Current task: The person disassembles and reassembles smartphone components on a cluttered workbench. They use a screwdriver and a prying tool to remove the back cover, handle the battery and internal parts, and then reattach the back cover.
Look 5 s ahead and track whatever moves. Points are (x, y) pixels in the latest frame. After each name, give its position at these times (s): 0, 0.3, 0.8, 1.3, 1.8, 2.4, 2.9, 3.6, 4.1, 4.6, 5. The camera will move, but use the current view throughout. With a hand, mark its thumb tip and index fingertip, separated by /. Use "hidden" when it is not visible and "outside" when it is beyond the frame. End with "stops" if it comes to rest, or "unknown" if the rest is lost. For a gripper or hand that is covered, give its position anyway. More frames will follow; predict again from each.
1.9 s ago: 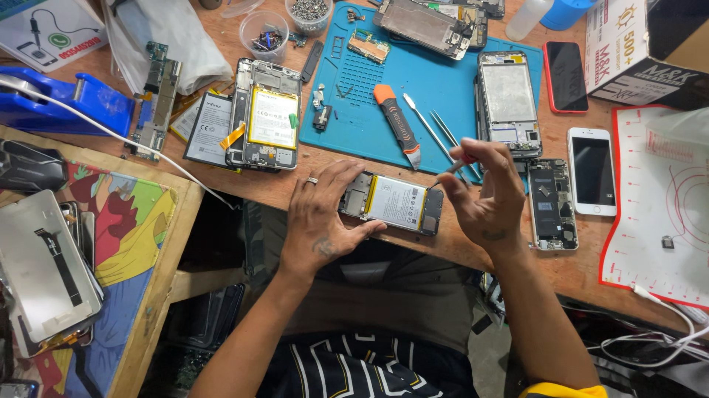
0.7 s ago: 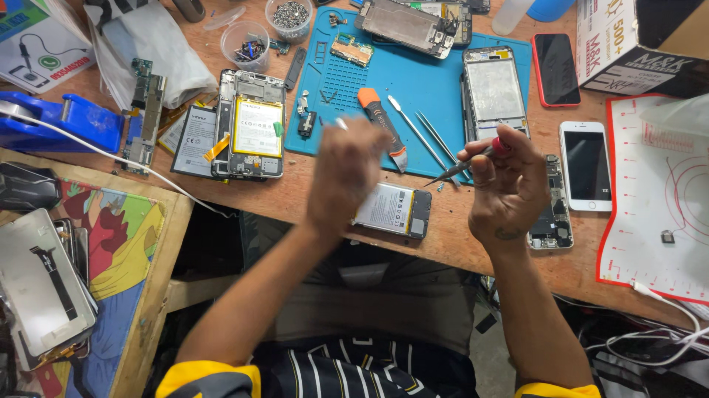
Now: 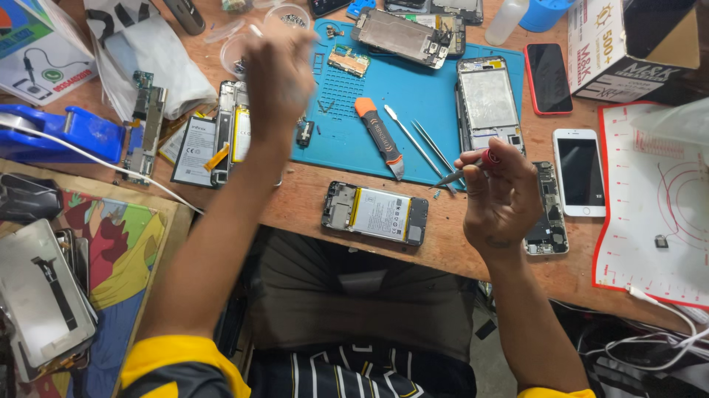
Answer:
precision screwdriver with red cap: (465, 171) (459, 185) (456, 185) (454, 186) (447, 184) (446, 183) (448, 187) (446, 186) (449, 183) (447, 183) (461, 180)
left hand: (310, 41)/(307, 37) (421, 202)/(428, 185) (411, 202)/(426, 182) (409, 203)/(424, 183) (408, 202)/(422, 182) (408, 200)/(422, 182) (408, 202)/(423, 184) (409, 202)/(421, 184) (409, 201)/(422, 183) (409, 200)/(422, 184) (418, 207)/(423, 187)
right hand: (467, 170)/(491, 144) (461, 183)/(483, 161) (455, 185)/(475, 164) (455, 186)/(475, 166) (442, 184)/(459, 156) (442, 190)/(459, 161) (444, 188)/(462, 164) (442, 190)/(462, 163) (451, 185)/(468, 157) (441, 190)/(465, 158) (463, 181)/(493, 155)

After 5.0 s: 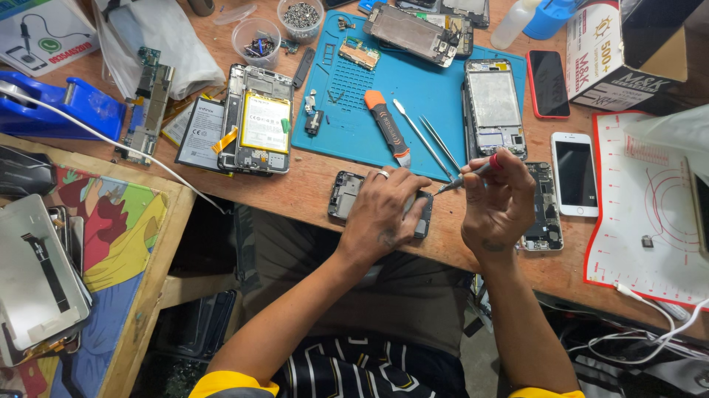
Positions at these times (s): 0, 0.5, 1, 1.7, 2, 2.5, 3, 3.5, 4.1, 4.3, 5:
precision screwdriver with red cap: (466, 177) (471, 177) (476, 178) (451, 188) (448, 189) (444, 187) stops
left hand: (421, 203)/(427, 183) (405, 176)/(412, 174) outside (417, 204)/(434, 173) (397, 203)/(424, 159) (396, 205)/(423, 163) (403, 202)/(423, 163) (352, 158)/(372, 133) (397, 183)/(420, 167) (401, 189)/(421, 173) (402, 193)/(422, 176)
right hand: (468, 178)/(499, 153) (473, 176)/(508, 152) (477, 182)/(512, 156) (447, 194)/(475, 173) (441, 195)/(468, 174) (438, 192)/(462, 169) (429, 193)/(446, 167) (436, 195)/(453, 167) (439, 197)/(459, 173) (440, 196)/(457, 173) (433, 201)/(460, 172)

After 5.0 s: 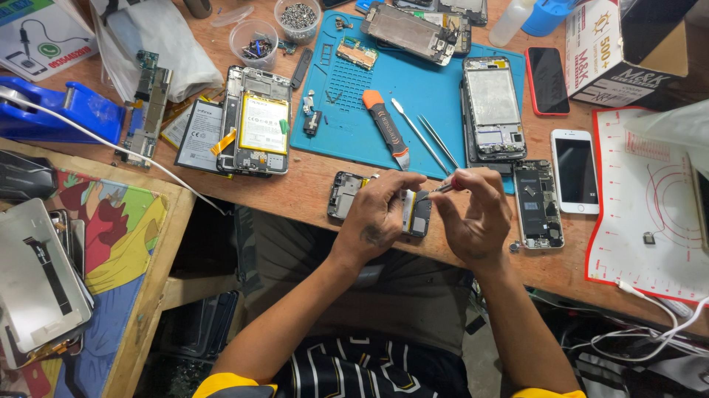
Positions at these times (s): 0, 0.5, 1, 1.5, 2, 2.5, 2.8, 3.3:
precision screwdriver with red cap: (441, 189) (446, 184) (460, 183) (471, 180) (473, 180) (451, 186) stops
left hand: (401, 195)/(421, 178) (405, 196)/(423, 180) (422, 204)/(416, 199) (301, 19)/(295, 19) (345, 37)/(345, 25) (418, 193)/(429, 183) (413, 191)/(426, 182) (411, 188)/(423, 182)
right hand: (433, 202)/(459, 173) (442, 190)/(475, 161) (454, 188)/(498, 159) (464, 188)/(513, 159) (465, 187)/(514, 159) (439, 192)/(470, 166) (437, 192)/(465, 165) (438, 196)/(467, 176)

